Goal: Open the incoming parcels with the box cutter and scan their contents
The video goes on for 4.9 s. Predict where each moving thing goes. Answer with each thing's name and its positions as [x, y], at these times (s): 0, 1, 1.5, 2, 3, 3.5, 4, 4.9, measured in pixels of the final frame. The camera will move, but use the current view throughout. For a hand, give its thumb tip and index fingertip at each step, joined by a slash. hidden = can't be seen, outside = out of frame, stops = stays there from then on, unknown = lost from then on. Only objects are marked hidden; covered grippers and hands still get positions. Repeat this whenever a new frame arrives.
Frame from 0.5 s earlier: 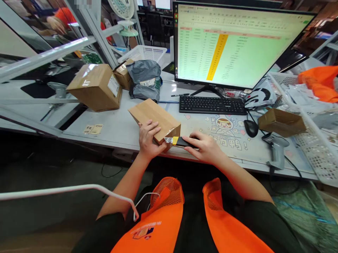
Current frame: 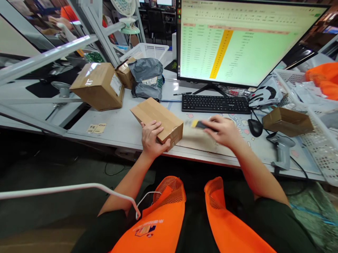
small brown cardboard box: [157, 122] [176, 126] [173, 129] [153, 135] [155, 130] [156, 131] [150, 132] [162, 130]
black and yellow box cutter: [202, 125] [200, 125] [230, 119] [213, 136] stops
pale blue beauty product box: hidden hidden hidden hidden hidden hidden [151, 127] [164, 133]
left hand: [169, 139]/[164, 131] [179, 138]/[181, 131] [161, 133]/[167, 128] [165, 161]/[157, 134] [157, 145]/[163, 141] [168, 147]/[162, 147] unknown
right hand: [206, 130]/[204, 122] [201, 126]/[198, 123] [225, 121]/[224, 121] [171, 157]/[166, 135] [168, 144]/[159, 139] [167, 145]/[161, 139] [161, 140]/[167, 131] [169, 157]/[177, 148]

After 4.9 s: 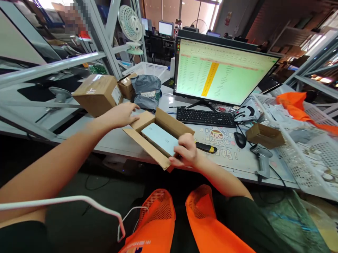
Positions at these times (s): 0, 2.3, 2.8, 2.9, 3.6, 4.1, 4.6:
pale blue beauty product box: [160, 139] hidden hidden hidden [181, 126] [164, 138] [140, 131]
grey handheld barcode scanner: [264, 159] [264, 159] [264, 159] [264, 159] [262, 165] [219, 177] [254, 161]

